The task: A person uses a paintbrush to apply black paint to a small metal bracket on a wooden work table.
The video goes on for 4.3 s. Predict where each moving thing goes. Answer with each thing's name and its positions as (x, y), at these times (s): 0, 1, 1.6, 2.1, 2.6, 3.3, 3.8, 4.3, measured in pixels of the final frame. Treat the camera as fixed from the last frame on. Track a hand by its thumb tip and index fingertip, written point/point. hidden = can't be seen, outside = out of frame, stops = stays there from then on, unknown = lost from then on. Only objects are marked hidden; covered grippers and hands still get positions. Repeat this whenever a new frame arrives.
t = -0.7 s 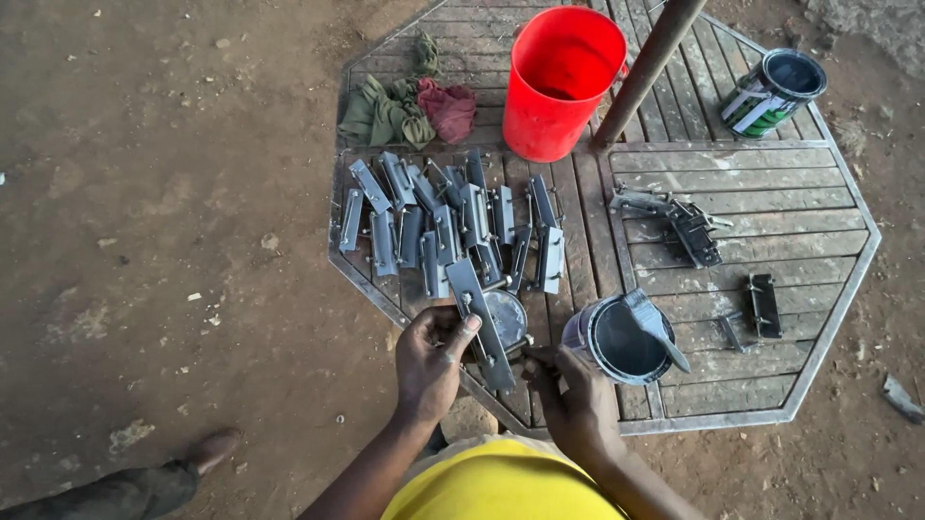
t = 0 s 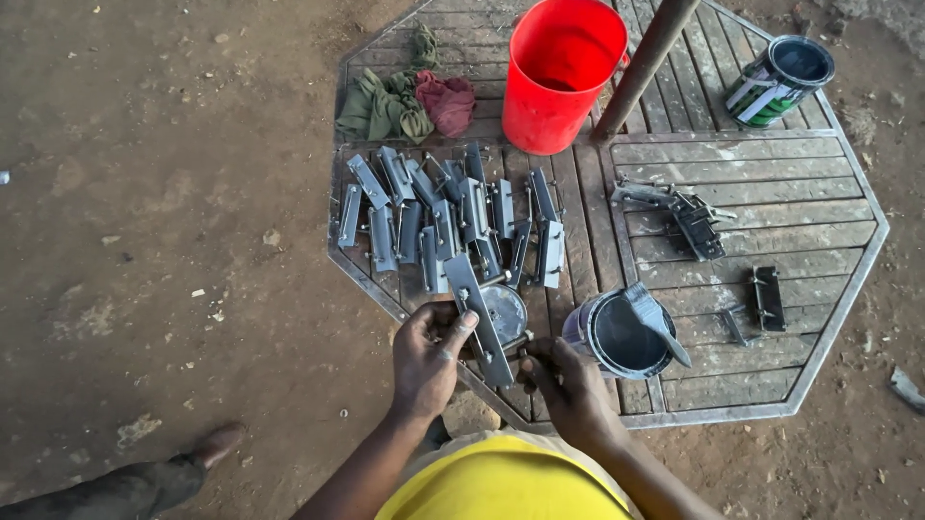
gray painted metal bracket with bolts: (478, 321) (480, 320) (464, 302) (455, 291) (484, 305) (515, 231) (510, 203) (509, 206)
unpainted pale metal bracket: (704, 215) (704, 215) (704, 215) (704, 215) (704, 215) (704, 215) (704, 215) (724, 220)
left hand: (470, 318)/(468, 321) (469, 323)/(469, 317) (457, 308)/(456, 307) (449, 298)/(444, 293) (474, 299)/(475, 300) (522, 226)/(503, 236) (526, 221)/(511, 218) (533, 326)/(520, 328)
right hand: (526, 364)/(524, 363) (587, 321)/(529, 311) (562, 367)/(527, 319) (544, 348)/(527, 304) (527, 322)/(529, 329) (620, 280)/(606, 312) (737, 234)/(727, 253) (714, 222)/(720, 220)

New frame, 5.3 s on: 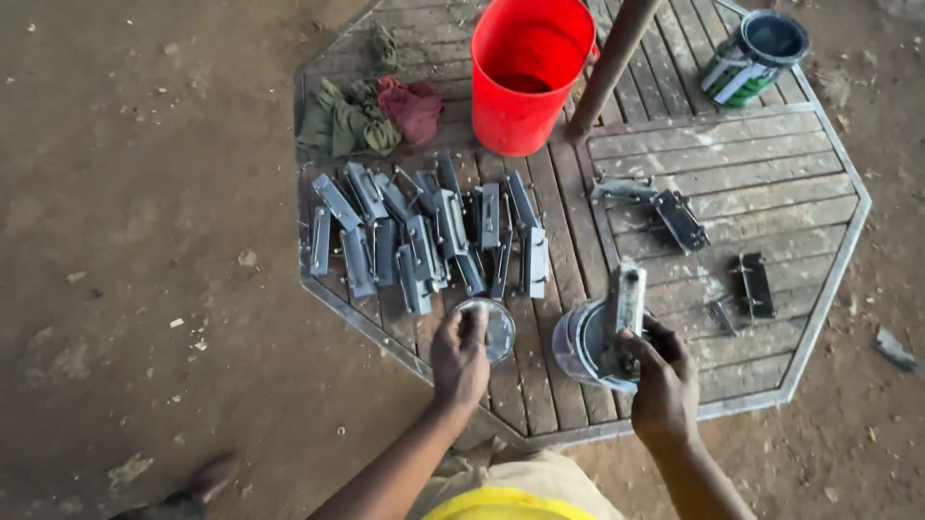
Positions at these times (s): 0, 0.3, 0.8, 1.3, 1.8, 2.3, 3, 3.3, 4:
unpainted pale metal bracket: (624, 318) (585, 334) (604, 353) (570, 369) (527, 382) (482, 386) (513, 355) (555, 347) (570, 337)
left hand: (482, 313)/(491, 331) (512, 368)/(515, 372) (558, 330)/(566, 316) (551, 365)/(567, 356) (507, 383)/(518, 366) (473, 380)/(490, 364) (489, 343)/(490, 361) (506, 332)/(511, 318) (538, 344)/(530, 365)
right hand: (627, 335)/(632, 315) (602, 361)/(593, 332) (607, 385)/(579, 361) (570, 381)/(549, 377) (536, 396)/(521, 402) (553, 384)/(551, 384) (536, 385)/(534, 385) (593, 375)/(581, 372) (663, 320)/(685, 316)

